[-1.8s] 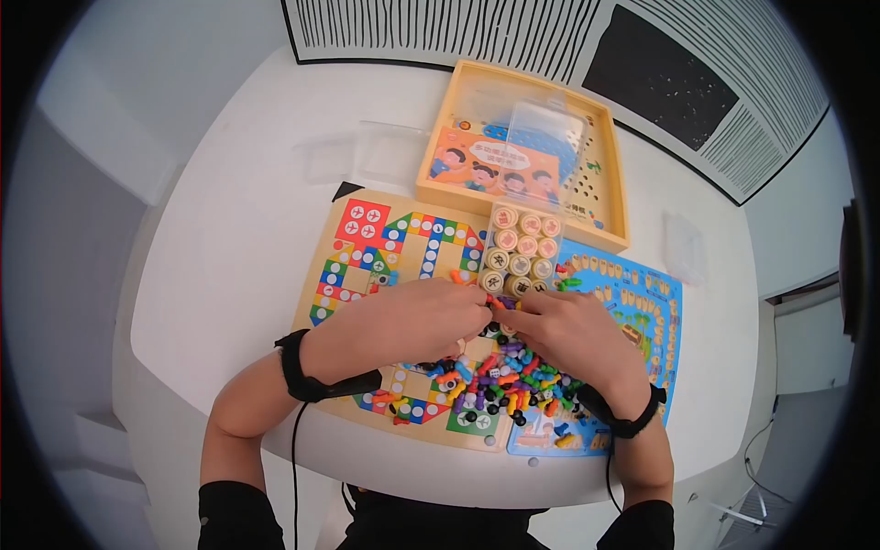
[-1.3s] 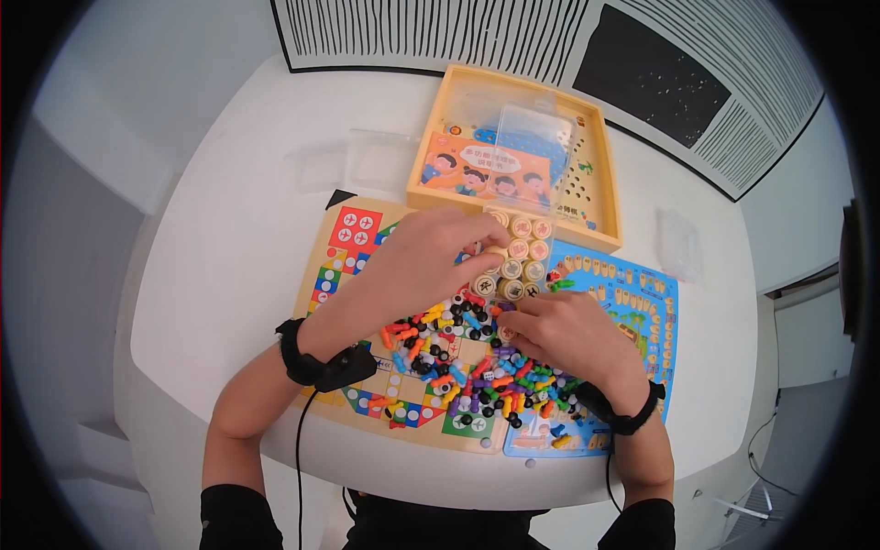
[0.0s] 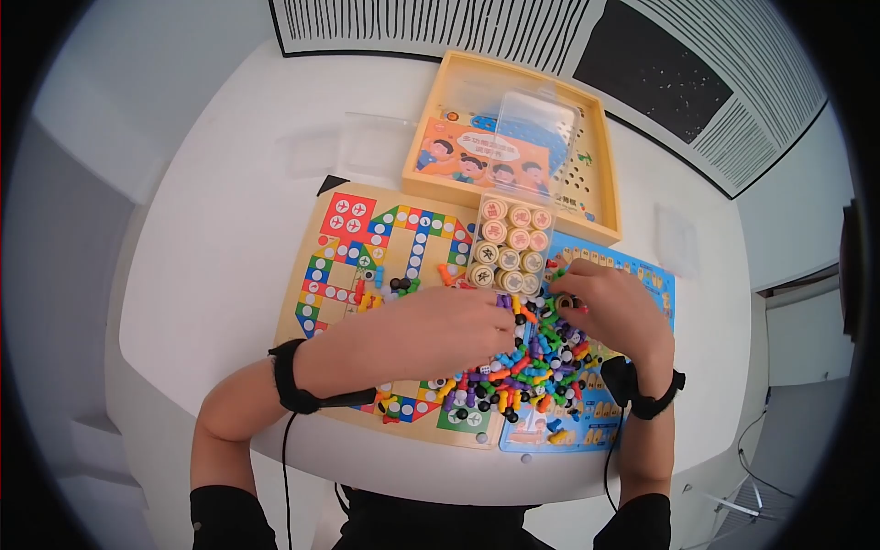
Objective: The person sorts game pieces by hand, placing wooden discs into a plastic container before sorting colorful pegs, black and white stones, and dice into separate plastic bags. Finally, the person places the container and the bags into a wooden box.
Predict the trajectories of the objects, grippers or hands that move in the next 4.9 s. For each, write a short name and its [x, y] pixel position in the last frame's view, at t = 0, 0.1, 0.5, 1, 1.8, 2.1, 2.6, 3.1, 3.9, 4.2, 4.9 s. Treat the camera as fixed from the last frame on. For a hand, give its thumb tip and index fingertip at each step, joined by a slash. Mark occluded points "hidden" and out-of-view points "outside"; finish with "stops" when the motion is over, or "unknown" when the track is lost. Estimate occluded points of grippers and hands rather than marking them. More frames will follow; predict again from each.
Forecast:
wooden chess disc: [565, 302] [566, 304] [569, 285] [521, 215] hidden hidden hidden hidden hidden hidden hidden
wooden chess disc: hidden hidden hidden hidden hidden hidden [507, 350] [539, 272] [523, 244] hidden hidden
left hand: [482, 363]/[497, 348] [481, 368]/[494, 352] [476, 364]/[488, 347] [462, 348]/[462, 337] [466, 383]/[485, 339] [464, 383]/[477, 349] [452, 373]/[458, 349] [453, 373]/[449, 347] [457, 370]/[450, 344] [456, 368]/[453, 343] [483, 256]/[456, 254]
right hand: [568, 311]/[559, 294] [570, 315]/[559, 295] [574, 294]/[564, 279] [535, 215]/[533, 200] [521, 390]/[506, 369] [517, 376]/[504, 355] [516, 363]/[507, 344] [537, 289]/[536, 262] [531, 253]/[527, 242] [535, 275]/[537, 263] [581, 176]/[586, 152]

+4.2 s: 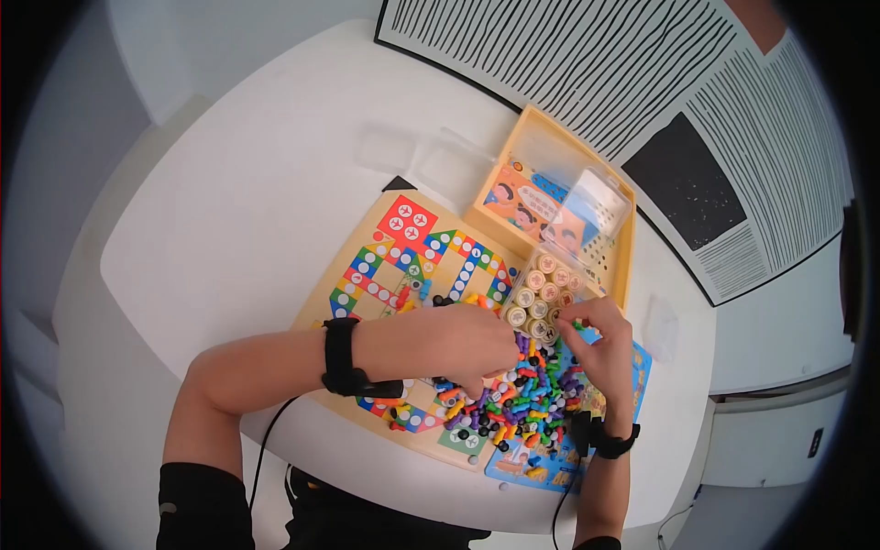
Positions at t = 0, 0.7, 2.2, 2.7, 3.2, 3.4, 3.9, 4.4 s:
clear plastic case of wooden discs: [543, 294] [543, 294] [549, 279] [576, 281] [579, 284] [579, 287] stops
left hand: [478, 391]/[480, 368] [537, 300]/[509, 291] [537, 289]/[517, 264] [568, 289]/[547, 270] [573, 289]/[549, 267] [569, 303]/[558, 255] [592, 314]/[564, 221] [596, 322]/[574, 224]
right hand: [559, 327]/[564, 318] [617, 258]/[624, 239] [554, 324]/[594, 280] [604, 319]/[618, 291] [605, 329]/[616, 301] [604, 331]/[620, 301] [586, 347]/[619, 288] [566, 356]/[616, 290]

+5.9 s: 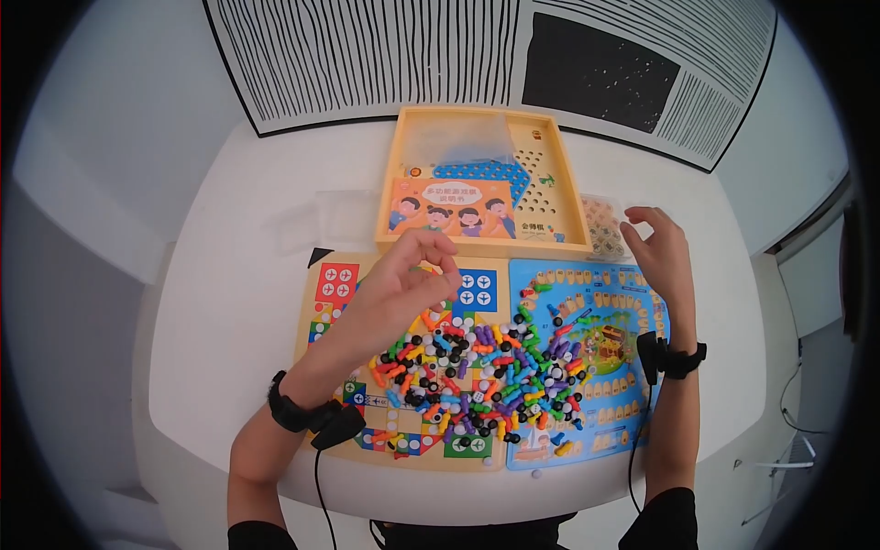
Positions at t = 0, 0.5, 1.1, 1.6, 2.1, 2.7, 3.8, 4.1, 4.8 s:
clear hinged plastic case: [327, 223] [327, 223] [327, 223] [327, 223] [339, 212] [337, 218] [417, 257] [393, 237] [326, 192]
left hand: [456, 282]/[453, 251] [414, 368]/[426, 330] [447, 336]/[453, 301] [439, 323]/[442, 306] [330, 221]/[341, 196] [316, 195]/[337, 170] [393, 234]/[425, 221] [362, 214]/[389, 200] [299, 185]/[312, 167]
right hand: [627, 224]/[632, 212] [535, 395]/[515, 354] [544, 308]/[538, 289] [533, 348]/[522, 330] [544, 321]/[535, 304] [514, 314]/[496, 282] [545, 353]/[531, 336] [576, 307]/[568, 293] [650, 246]/[670, 220]

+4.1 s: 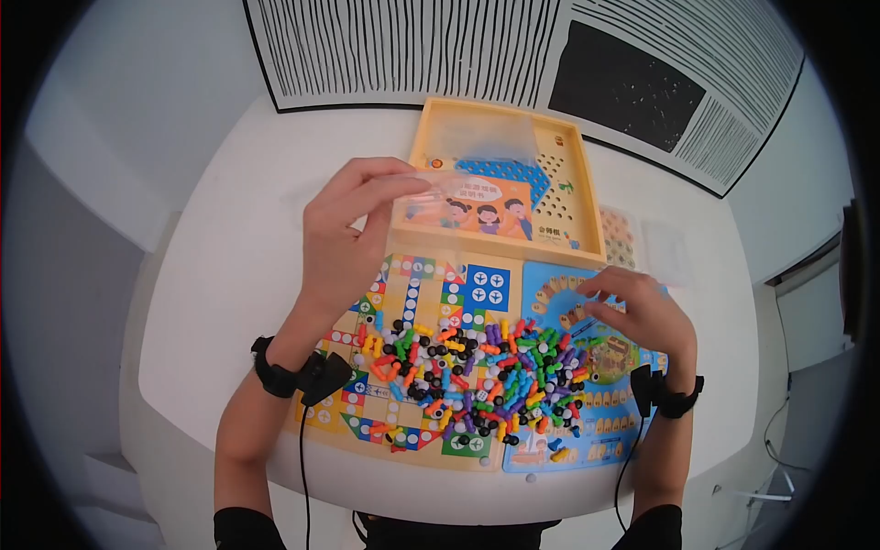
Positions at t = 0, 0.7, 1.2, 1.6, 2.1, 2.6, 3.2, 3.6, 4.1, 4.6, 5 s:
clear hinged plastic case: [419, 224] [345, 172] [356, 190] [338, 191] stops
clear hinged plastic case: [664, 252] [663, 250] [687, 233] [597, 236] [523, 278] [571, 291] [542, 283] [544, 248] [533, 291] stops
left hand: [388, 198]/[419, 186] [323, 161]/[339, 145] [347, 183]/[363, 173] [495, 302]/[487, 201] [520, 316]/[488, 209] [461, 303]/[512, 257] [470, 265]/[485, 219] [475, 275]/[458, 204] [465, 325]/[468, 297] [464, 314]/[457, 303] [466, 319]/[464, 310]
right hand: [588, 315]/[581, 300] [660, 263]/[681, 240] [687, 247]/[704, 222] [615, 286]/[622, 226] [531, 343]/[548, 276] [581, 348]/[634, 272] [653, 224]/[637, 208] [649, 223]/[639, 206] [631, 268]/[615, 273] [629, 264]/[617, 269] [612, 295]/[618, 295]

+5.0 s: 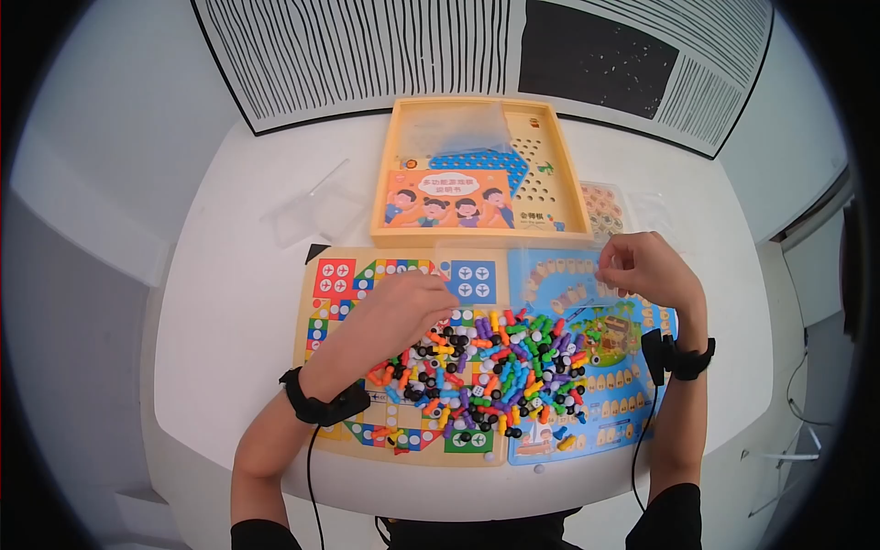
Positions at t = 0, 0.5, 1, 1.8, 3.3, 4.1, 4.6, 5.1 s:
clear hinged plastic case: [517, 275] [521, 277] [536, 279] [536, 279] [536, 279] [526, 275] stops
left hand: [452, 316]/[449, 307] [455, 317]/[463, 307] [435, 281]/[442, 262] [466, 319]/[468, 309] [461, 379]/[470, 362] [436, 364]/[452, 343] [448, 366]/[454, 351] [483, 317]/[488, 300]
right hand: [602, 274]/[608, 273] [608, 273]/[612, 274] [629, 261]/[633, 245] [594, 323]/[589, 311] [567, 293]/[561, 281] [535, 277]/[543, 274] [533, 288]/[530, 276] [537, 289]/[538, 279]

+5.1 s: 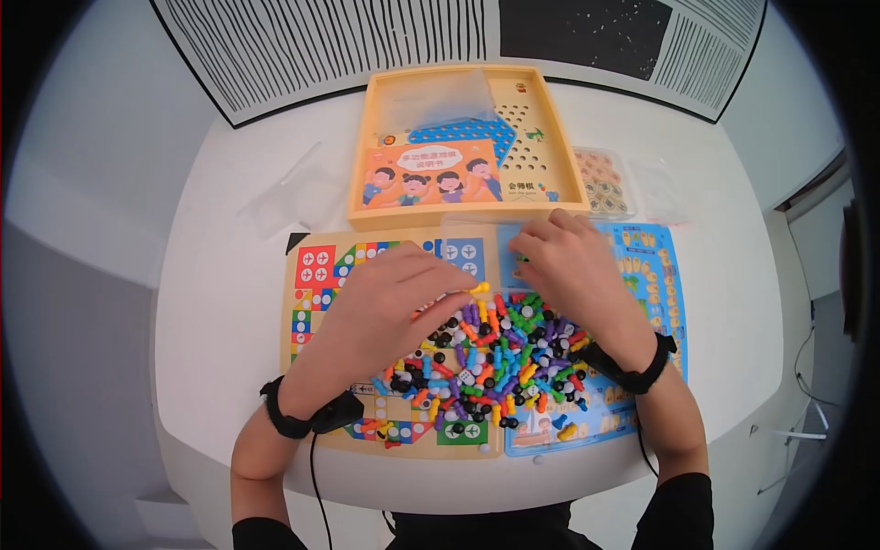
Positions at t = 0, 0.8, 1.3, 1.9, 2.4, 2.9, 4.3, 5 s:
yellow peg: [480, 289] [452, 272] stops
yellow peg: hidden hidden hidden hidden [479, 243] [460, 232] stops
purple peg: hidden hidden hidden hidden [466, 286] [449, 250] stops
left hand: [464, 303]/[468, 285] [446, 303]/[444, 287] [465, 347]/[474, 329] [457, 340]/[467, 323] [463, 299]/[467, 278] [472, 361]/[475, 345] [470, 326]/[490, 297] [462, 340]/[477, 323]
right hand: [530, 267]/[529, 256] [523, 277]/[515, 261] [535, 374]/[523, 371] [541, 355]/[527, 347] [535, 331]/[524, 319] [529, 368]/[517, 364] [512, 344]/[496, 336] [523, 340]/[507, 328]

